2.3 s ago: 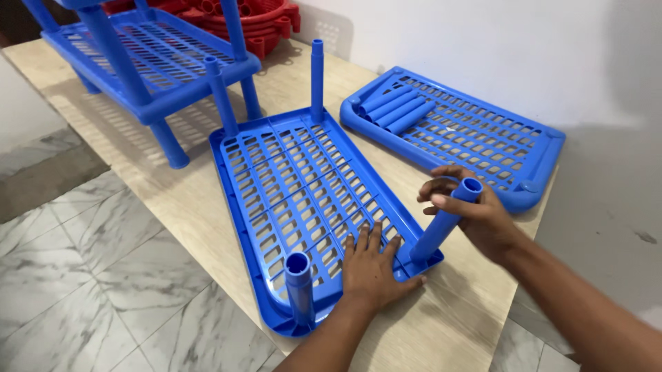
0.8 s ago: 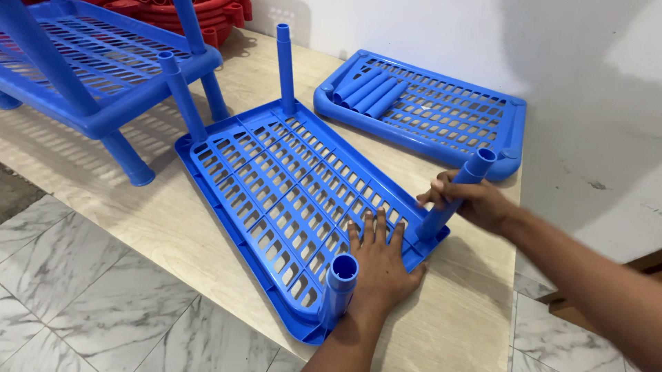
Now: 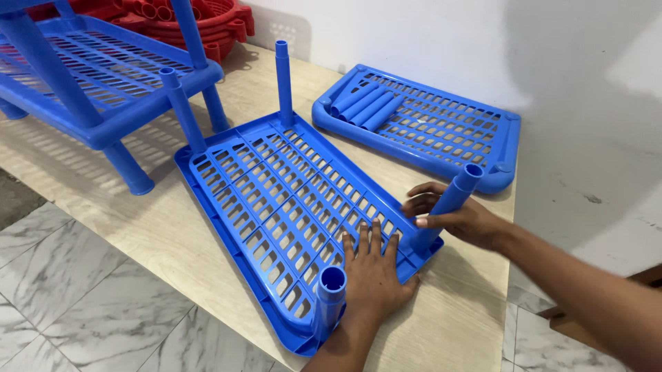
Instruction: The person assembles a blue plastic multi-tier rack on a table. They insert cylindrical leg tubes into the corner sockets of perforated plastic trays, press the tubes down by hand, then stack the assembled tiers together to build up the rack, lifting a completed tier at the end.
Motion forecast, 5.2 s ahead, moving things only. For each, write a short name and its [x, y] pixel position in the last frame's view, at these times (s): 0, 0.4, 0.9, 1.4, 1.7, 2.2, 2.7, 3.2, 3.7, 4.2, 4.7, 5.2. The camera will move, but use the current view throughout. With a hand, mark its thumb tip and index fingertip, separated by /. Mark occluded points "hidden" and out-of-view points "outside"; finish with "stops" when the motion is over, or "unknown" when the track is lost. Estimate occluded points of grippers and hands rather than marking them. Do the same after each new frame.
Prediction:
blue perforated tray with legs: [290, 212] [290, 212] [290, 212] [290, 212] [290, 212] [290, 214] [324, 192] [364, 132] outside outside outside outside
blue leg tube: [447, 209] [449, 205] [447, 208] [455, 204] [451, 208] [463, 217] [463, 217] [463, 217] [463, 217] [463, 217] [463, 217] outside
left hand: [416, 273]/[393, 231] [420, 274]/[394, 232] [418, 272]/[394, 232] [424, 274]/[397, 230] [428, 268]/[393, 231] [409, 98]/[407, 101] [252, 189]/[258, 196] [285, 162]/[295, 154] [273, 80]/[280, 98] outside outside outside
right hand: [421, 219]/[414, 206] [423, 192]/[433, 216] [420, 212]/[431, 204] [427, 222]/[450, 210] [430, 227]/[449, 220] [393, 317]/[375, 296] [450, 253]/[457, 239] [511, 105]/[485, 105] outside outside outside outside

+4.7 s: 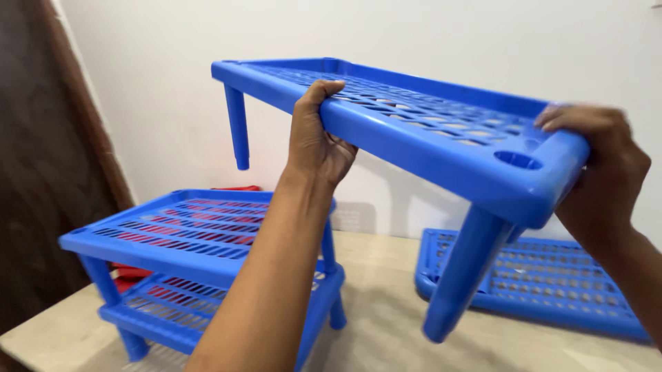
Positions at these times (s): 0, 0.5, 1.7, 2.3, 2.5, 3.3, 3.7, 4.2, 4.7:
blue perforated tray with legs: [398, 116] [260, 85] [140, 94] [134, 88] [194, 88] [136, 96] [135, 97] [129, 103] [127, 105]
blue two-tier rack: [191, 269] [191, 269] [191, 269] [254, 256] [249, 255] [221, 252] [134, 247] stops
blue leg tube: [465, 274] [343, 185] [262, 165] [263, 158] [270, 164] [274, 164] [277, 162] [287, 166] [285, 167]
left hand: [335, 83]/[350, 89] [210, 76]/[215, 79] [110, 126]/[131, 123] [85, 198]/[95, 188] [90, 199]/[93, 191] [92, 205]/[92, 200] [200, 219]/[204, 201] [269, 258]/[295, 219] [276, 263]/[294, 224]
right hand: [541, 137]/[558, 132] [347, 154]/[337, 165] [236, 145]/[244, 158] [246, 138]/[253, 153] [253, 143]/[259, 157] [260, 142]/[269, 154] [262, 141]/[272, 154] [265, 147]/[281, 165] [268, 144]/[288, 168]

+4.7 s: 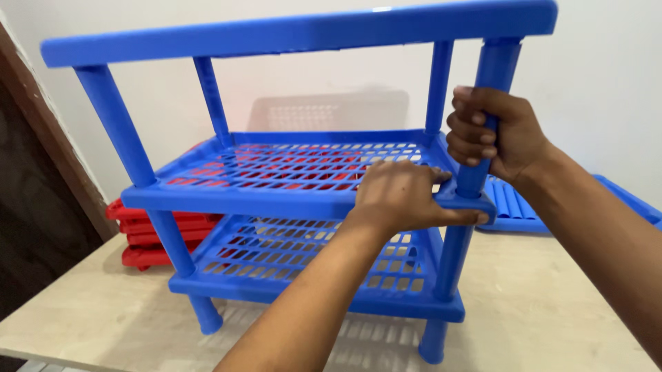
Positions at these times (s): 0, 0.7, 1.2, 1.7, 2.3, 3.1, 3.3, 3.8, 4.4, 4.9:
blue perforated tray with legs: [300, 33] [306, 42] [306, 42] [306, 42] [306, 42] [306, 42] [306, 42] [306, 42] [306, 42] [322, 63]
blue two-tier rack: [310, 232] [310, 232] [310, 232] [310, 232] [310, 232] [310, 232] [310, 232] [310, 232] [310, 232] [347, 249]
blue leg tube: [486, 119] [483, 125] [487, 126] [482, 126] [486, 126] [481, 127] [486, 125] [484, 124] [513, 158] [513, 158]
left hand: [483, 230]/[438, 189] [485, 230]/[443, 187] [488, 227]/[438, 198] [486, 230]/[444, 194] [485, 235]/[438, 197] [481, 237]/[435, 194] [483, 234]/[437, 188] [484, 226]/[437, 196] [421, 144]/[409, 169] [400, 171]/[381, 187]
right hand: [462, 92]/[490, 120] [450, 97]/[462, 121] [474, 101]/[498, 132] [455, 98]/[465, 124] [482, 105]/[503, 141] [481, 103]/[481, 131] [480, 112]/[491, 145] [454, 111]/[467, 137] [453, 129]/[445, 132] [422, 139]/[414, 145]

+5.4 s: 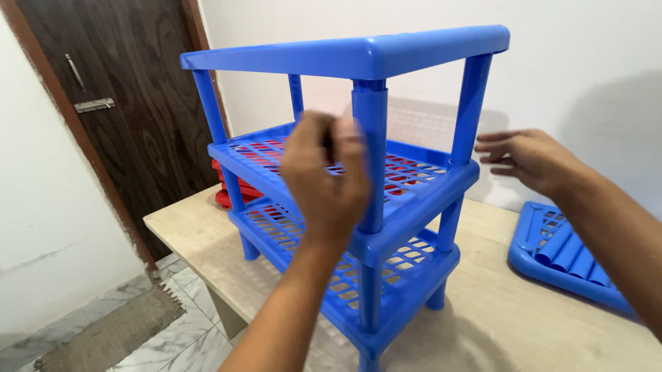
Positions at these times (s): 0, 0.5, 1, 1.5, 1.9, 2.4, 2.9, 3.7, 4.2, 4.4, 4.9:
blue leg tube: [470, 110] [462, 117] [462, 112] [463, 110] [462, 113] [462, 113] [460, 109] [463, 114] [460, 110] [458, 112] [462, 83]
left hand: [346, 118]/[342, 138] [457, 201]/[446, 188] [463, 198]/[443, 191] [456, 199]/[442, 187] [460, 202]/[451, 190] [457, 202]/[446, 190] [457, 202]/[449, 189] [456, 203]/[446, 194] [455, 199]/[447, 192] [456, 201]/[452, 191] [460, 137]/[456, 121]
right hand: [489, 153]/[478, 142] [454, 93]/[429, 88] [453, 86]/[466, 109] [441, 93]/[457, 105] [436, 91]/[446, 109] [448, 104]/[468, 113] [437, 98]/[449, 111] [445, 98]/[456, 117] [439, 102]/[447, 117] [436, 103]/[443, 118] [455, 140]/[462, 143]

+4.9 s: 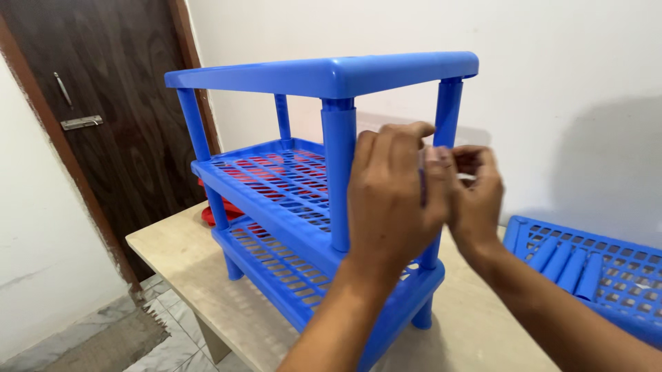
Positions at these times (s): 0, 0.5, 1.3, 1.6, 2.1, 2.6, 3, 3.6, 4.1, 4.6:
blue perforated tray with legs: [326, 74] [326, 74] [362, 40] [352, 41] [321, 30] [321, 30] [321, 30] [321, 30] [321, 30] [316, 22]
blue two-tier rack: [310, 238] [310, 238] [361, 229] [361, 227] [354, 222] [354, 222] [354, 222] [354, 222] [354, 222] [346, 220]
blue leg tube: [339, 174] [325, 179] [534, 135] [562, 136] hidden hidden hidden hidden hidden hidden
blue leg tube: [193, 124] [193, 124] [193, 124] [193, 124] [193, 124] [195, 97] [198, 97] [220, 96] [211, 94] [203, 96]
left hand: [440, 155]/[436, 140] [192, 168]/[190, 181] [250, 168]/[274, 168] [242, 157]/[270, 169] [243, 156]/[257, 168] [271, 140]/[279, 153] [275, 143]/[283, 147] [278, 139]/[288, 148] [275, 132]/[283, 141] [258, 135]/[278, 149]
right hand: [441, 157]/[449, 159] [324, 143]/[318, 160] [506, 91]/[515, 106] [531, 101]/[570, 114] [231, 112]/[257, 112] [203, 73]/[212, 91] [199, 76]/[214, 93] [219, 75]/[224, 96] [207, 91]/[214, 105] [195, 88]/[209, 98]

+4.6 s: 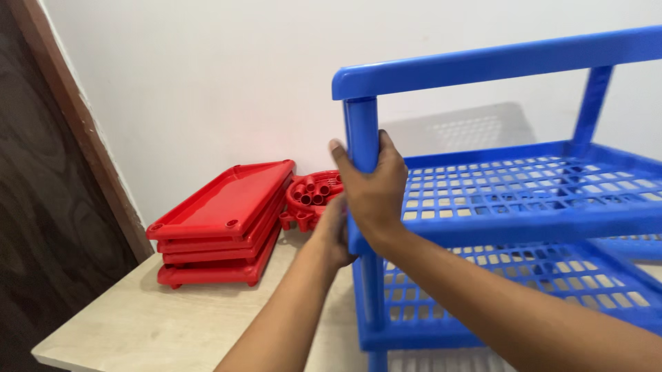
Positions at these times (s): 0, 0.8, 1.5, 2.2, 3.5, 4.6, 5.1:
blue perforated tray with legs: [496, 60] [489, 65] [529, 69] stops
blue two-tier rack: [507, 253] [466, 261] [498, 259] [490, 254] stops
blue leg tube: [363, 155] [546, 178] outside stops
blue leg tube: [393, 151] [393, 151] [393, 151] [422, 162] [409, 163] [419, 162] [415, 154]
left hand: [355, 186]/[378, 196] [397, 213]/[399, 211] [450, 215]/[446, 224] [373, 187]/[384, 204] [375, 199]/[385, 207] [371, 199]/[384, 207] [370, 201]/[376, 208]
right hand: [337, 147]/[352, 155] [489, 155]/[499, 187] outside [374, 118]/[358, 125] [356, 127]/[388, 144] [377, 130]/[403, 166] [368, 125]/[378, 165]

